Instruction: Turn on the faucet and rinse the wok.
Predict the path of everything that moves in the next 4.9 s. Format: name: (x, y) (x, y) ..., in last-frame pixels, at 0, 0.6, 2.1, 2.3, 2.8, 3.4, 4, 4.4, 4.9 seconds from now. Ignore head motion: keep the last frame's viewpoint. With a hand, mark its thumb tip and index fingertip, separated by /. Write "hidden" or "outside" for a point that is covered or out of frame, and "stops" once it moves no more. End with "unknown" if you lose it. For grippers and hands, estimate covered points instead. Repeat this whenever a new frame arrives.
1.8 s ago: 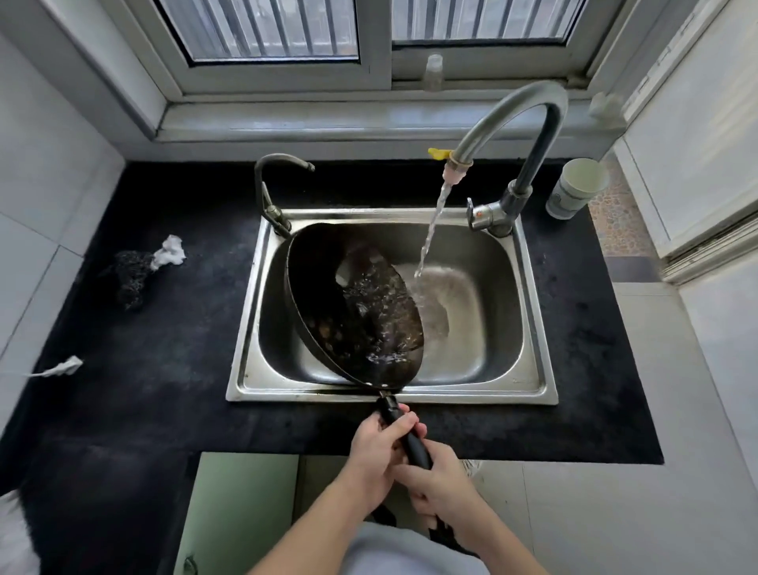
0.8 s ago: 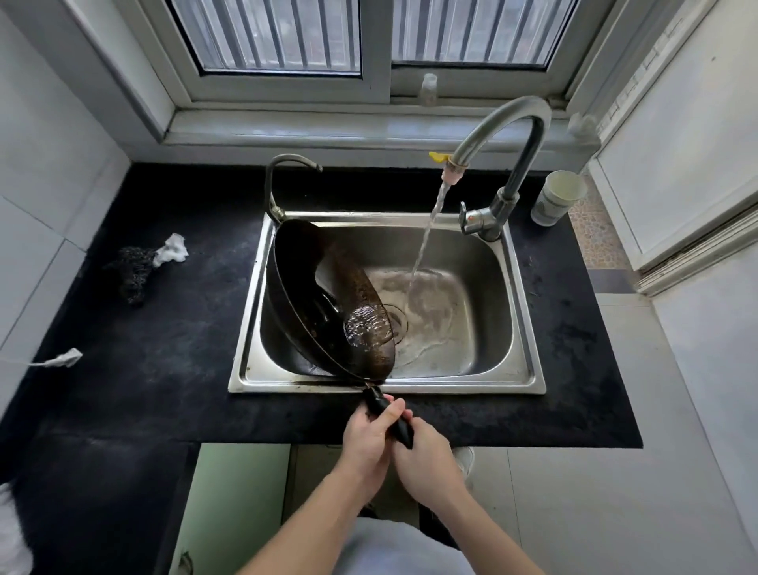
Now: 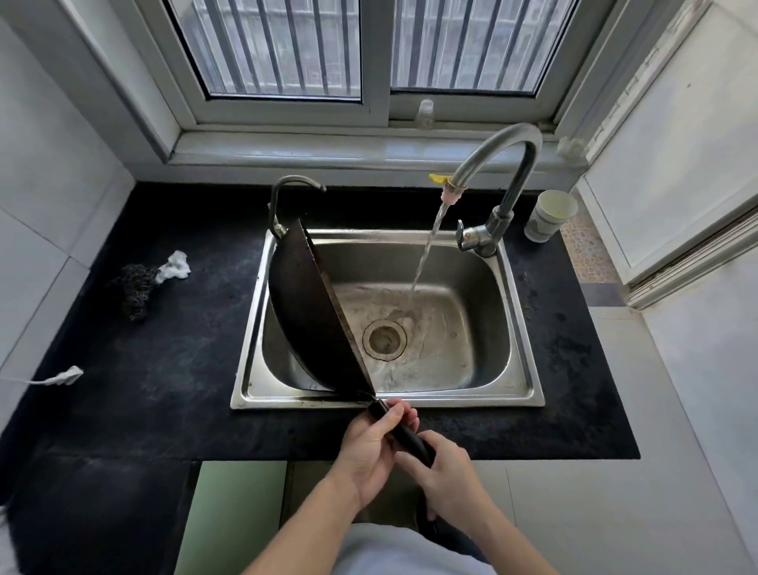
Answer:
black wok with a long handle: (317, 314) (352, 304) (424, 266) (424, 261) (425, 251) (404, 261) (396, 301) (391, 316) (383, 324)
left hand: (404, 413)/(406, 407) (418, 391)/(422, 393) (481, 355)/(477, 351) (479, 346)/(474, 342) (487, 332)/(478, 330) (470, 342)/(461, 336) (453, 392)/(453, 378) (457, 403)/(456, 394) (450, 413)/(443, 401)
right hand: (395, 458)/(406, 455) (410, 432)/(413, 412) (479, 390)/(484, 394) (479, 379)/(483, 384) (488, 364)/(487, 367) (473, 370)/(473, 374) (444, 432)/(446, 418) (444, 426)/(457, 421) (425, 442)/(433, 445)

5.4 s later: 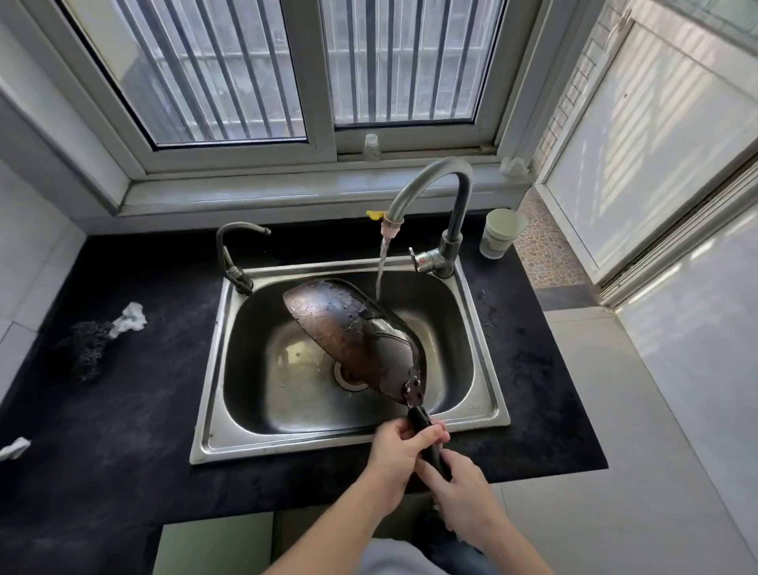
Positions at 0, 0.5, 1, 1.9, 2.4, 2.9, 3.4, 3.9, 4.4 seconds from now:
black wok with a long handle: (359, 336) (390, 324) (407, 314) (366, 322) (341, 339) (316, 337) (333, 338) (345, 331) (341, 333)
left hand: (438, 435)/(440, 431) (465, 421)/(462, 417) (474, 414)/(474, 411) (445, 418)/(450, 412) (426, 433)/(423, 432) (401, 429)/(401, 428) (397, 449)/(403, 439) (397, 455)/(394, 449) (395, 457)/(393, 453)
right hand: (413, 462)/(423, 484) (442, 443)/(445, 467) (452, 432)/(456, 460) (427, 477)/(431, 471) (402, 493)/(409, 493) (388, 472)/(391, 469) (382, 484)/(378, 479) (369, 484)/(365, 472) (393, 427)/(400, 420)

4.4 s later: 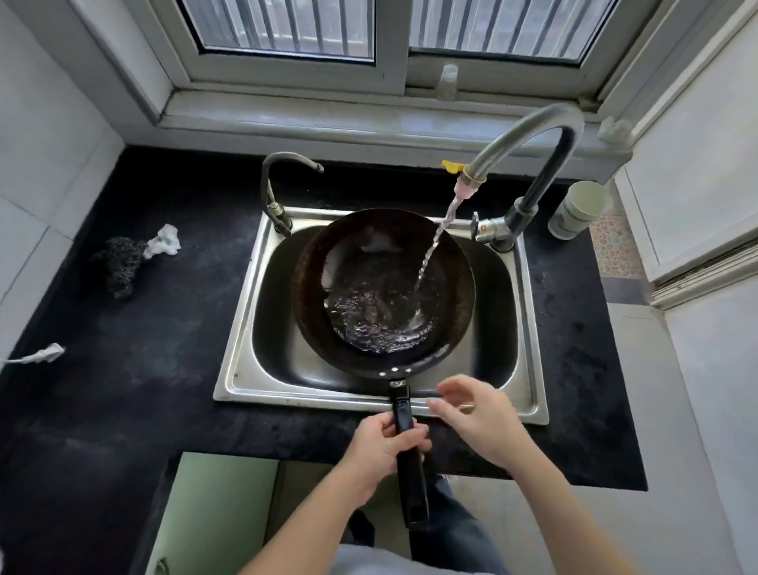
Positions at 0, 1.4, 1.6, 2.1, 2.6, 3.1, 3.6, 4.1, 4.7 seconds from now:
black wok with a long handle: (384, 295) (377, 294) (377, 295) (376, 297) (382, 311) (390, 317) (362, 317) (366, 302) (384, 299)
left hand: (424, 437)/(421, 430) (420, 436)/(412, 430) (420, 435)/(413, 429) (423, 438)/(417, 432) (426, 426)/(438, 428) (438, 429)/(443, 428) (419, 431)/(419, 437) (428, 416)/(430, 423) (438, 408)/(440, 421)
right hand: (428, 407)/(434, 399) (461, 351)/(464, 294) (430, 431)/(443, 391) (387, 468)/(380, 458) (402, 452)/(404, 470) (421, 455)/(416, 482) (401, 458)/(398, 483) (413, 443)/(410, 472) (427, 434)/(424, 464)

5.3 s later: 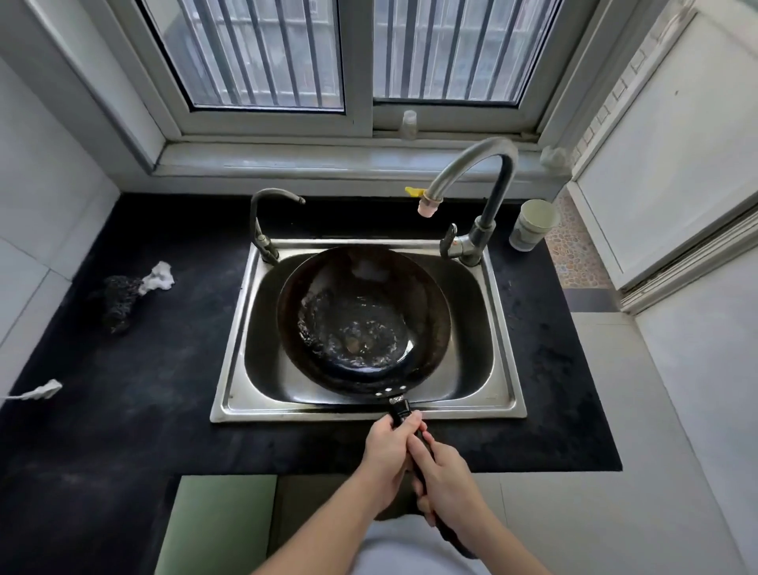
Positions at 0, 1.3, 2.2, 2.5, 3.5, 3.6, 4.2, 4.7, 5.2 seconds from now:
left hand: (419, 418)/(423, 431) (446, 402)/(444, 397) (436, 395)/(445, 391) (432, 394)/(438, 396) (430, 404)/(434, 407) (430, 406)/(435, 409) stops
right hand: (409, 440)/(410, 471) (451, 435)/(444, 404) (444, 447)/(442, 434) (434, 437)/(435, 438) (440, 438)/(451, 459) (441, 441)/(451, 461) (442, 443)/(456, 467) (440, 447)/(452, 469) (440, 445)/(445, 466)

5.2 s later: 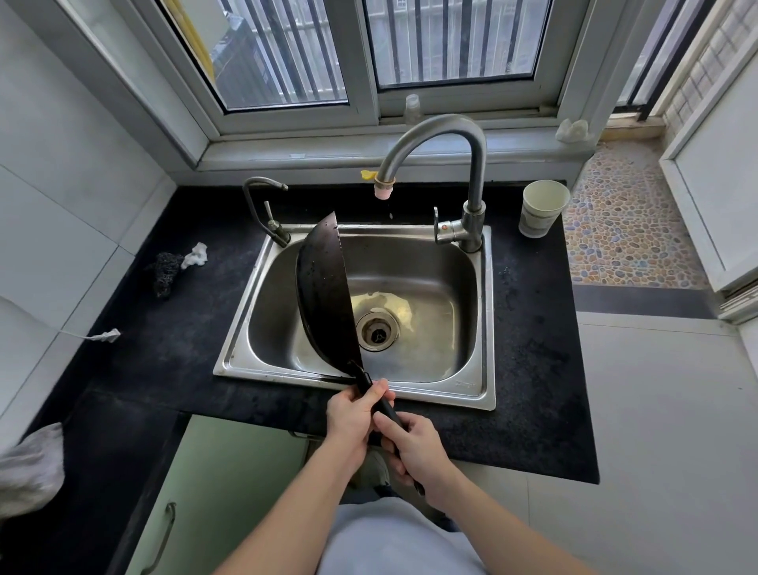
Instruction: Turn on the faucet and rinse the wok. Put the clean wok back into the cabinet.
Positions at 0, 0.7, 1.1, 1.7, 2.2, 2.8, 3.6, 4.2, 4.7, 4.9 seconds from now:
black wok with a long handle: (327, 296) (333, 296) (336, 296) (325, 300) (325, 308) (334, 304) (318, 299) (307, 311) (213, 445) (133, 566)
left hand: (384, 386)/(386, 391) (388, 384)/(388, 391) (389, 382)/(390, 391) (380, 385)/(384, 396) (358, 401)/(373, 408) (348, 409)/(357, 412) (343, 407)/(352, 406) (365, 407)/(372, 410) (330, 511)/(337, 517) outside
right hand: (374, 418)/(378, 439) (376, 416)/(377, 435) (376, 414)/(376, 432) (366, 415)/(368, 430) (340, 437)/(351, 437) (321, 436)/(323, 445) (317, 432)/(315, 456) (347, 444)/(355, 476) (323, 572)/outside outside

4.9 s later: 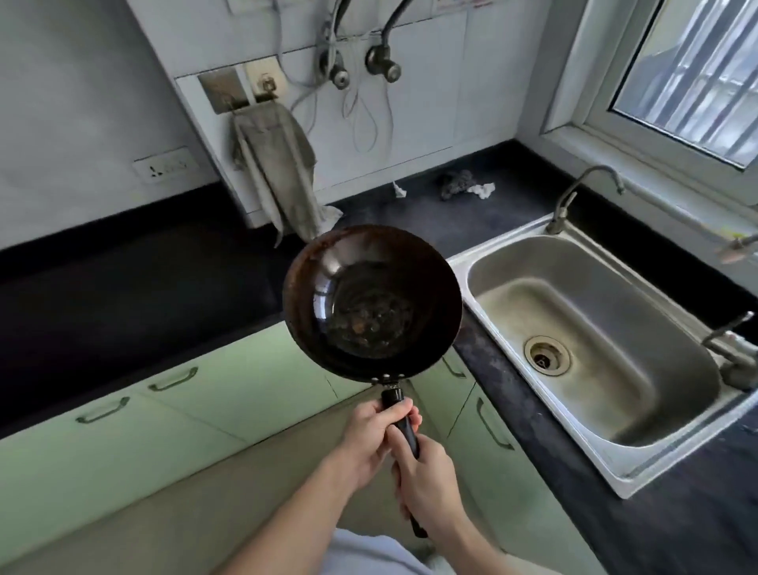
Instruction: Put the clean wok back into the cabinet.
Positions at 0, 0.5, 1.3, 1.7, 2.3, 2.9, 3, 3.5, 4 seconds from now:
black wok with a long handle: (372, 305) (147, 407) outside outside outside hidden hidden hidden hidden
left hand: (411, 408)/(415, 413) (234, 499)/(238, 509) outside outside outside outside outside outside outside
right hand: (389, 433)/(396, 468) (209, 548)/outside outside outside outside outside outside outside unknown

